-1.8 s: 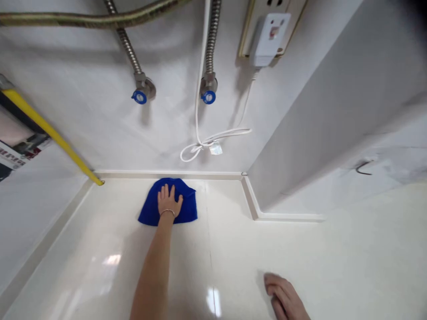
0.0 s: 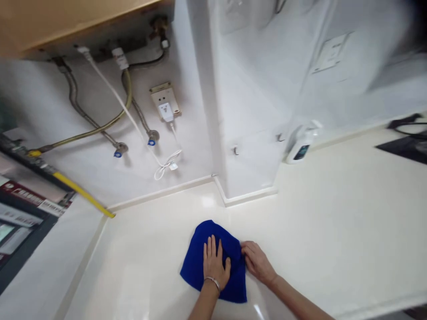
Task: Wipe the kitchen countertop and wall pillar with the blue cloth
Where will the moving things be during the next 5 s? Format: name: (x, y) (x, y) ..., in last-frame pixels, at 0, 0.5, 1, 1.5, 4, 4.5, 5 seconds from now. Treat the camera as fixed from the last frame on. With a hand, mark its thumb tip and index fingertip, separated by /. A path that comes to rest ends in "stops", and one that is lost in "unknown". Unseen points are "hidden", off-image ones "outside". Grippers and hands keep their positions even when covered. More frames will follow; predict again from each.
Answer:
blue cloth: (215, 262) (208, 245) (149, 234) (149, 222) (127, 251) (184, 217) (225, 253)
left hand: (227, 260)/(220, 240) (217, 240)/(213, 227) (156, 225)/(147, 225) (159, 211)/(150, 213) (135, 232)/(125, 238) (193, 212)/(186, 205) (239, 254)/(230, 233)
right hand: (249, 256)/(243, 256) (309, 276)/(299, 261) (313, 277)/(304, 260) (314, 279)/(305, 261) unknown

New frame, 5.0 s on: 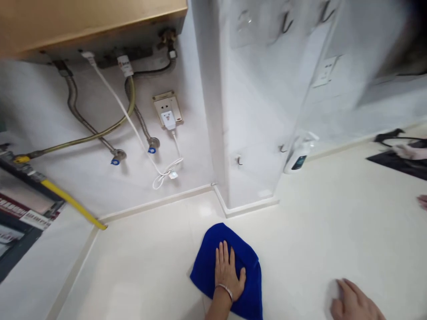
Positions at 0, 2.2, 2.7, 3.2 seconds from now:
blue cloth: (228, 269) (142, 240) (195, 222) (277, 282)
left hand: (243, 270)/(232, 246) (151, 227)/(141, 226) (206, 219)/(199, 209) (298, 293)/(286, 260)

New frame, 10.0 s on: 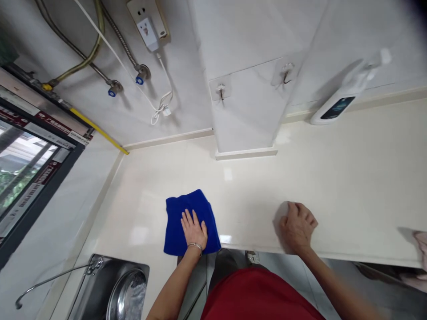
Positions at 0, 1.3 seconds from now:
blue cloth: (191, 224) (232, 201)
left hand: (201, 222)/(192, 211) outside
right hand: (287, 216)/(289, 204) (217, 200)/(218, 186)

